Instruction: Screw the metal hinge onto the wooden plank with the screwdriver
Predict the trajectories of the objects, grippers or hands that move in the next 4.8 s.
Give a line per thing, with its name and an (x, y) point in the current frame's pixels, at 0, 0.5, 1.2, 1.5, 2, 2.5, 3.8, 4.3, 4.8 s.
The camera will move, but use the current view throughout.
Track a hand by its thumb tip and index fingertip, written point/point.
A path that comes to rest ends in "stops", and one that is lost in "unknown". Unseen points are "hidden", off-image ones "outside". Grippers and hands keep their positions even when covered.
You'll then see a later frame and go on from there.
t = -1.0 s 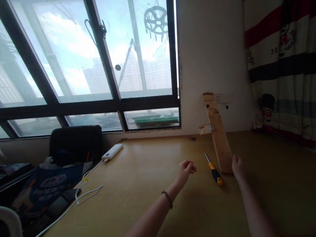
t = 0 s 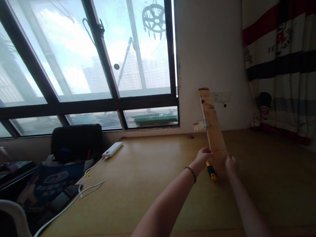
long wooden plank: (213, 131) (191, 149) (167, 163) stops
yellow and black screwdriver: (210, 170) (210, 170) (210, 170) (210, 170) (210, 170) (206, 165) (170, 136) (168, 137) (166, 137)
metal hinge with small wood block: (204, 124) (177, 138) (157, 152) (158, 152) stops
left hand: (215, 155)/(213, 151) (193, 172)/(193, 164) (163, 183)/(167, 179) (164, 181)/(166, 178) (163, 181)/(164, 176) (159, 174)/(158, 171) (161, 151)/(164, 150) stops
right hand: (228, 154)/(225, 156) (209, 171)/(206, 174) (174, 184)/(175, 189) (175, 183)/(176, 188) (173, 181)/(176, 186) (203, 170)/(207, 166) (169, 132)/(174, 132) (166, 133)/(172, 133) (163, 136)/(169, 134)

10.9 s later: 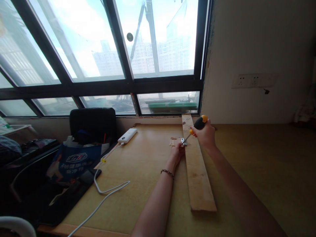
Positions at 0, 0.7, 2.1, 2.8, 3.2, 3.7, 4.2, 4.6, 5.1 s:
yellow and black screwdriver: (197, 127) (196, 126) (212, 162) (206, 149) stops
right hand: (191, 126)/(200, 122) (190, 129)/(197, 124) (218, 162)/(207, 158) (184, 149)/(188, 131) (182, 147)/(184, 133) (181, 148)/(184, 137) stops

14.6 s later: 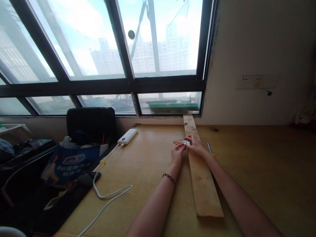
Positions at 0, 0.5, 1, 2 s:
left hand: (186, 146)/(185, 144) (185, 146)/(184, 144) (175, 144)/(173, 145) (171, 142)/(176, 144)

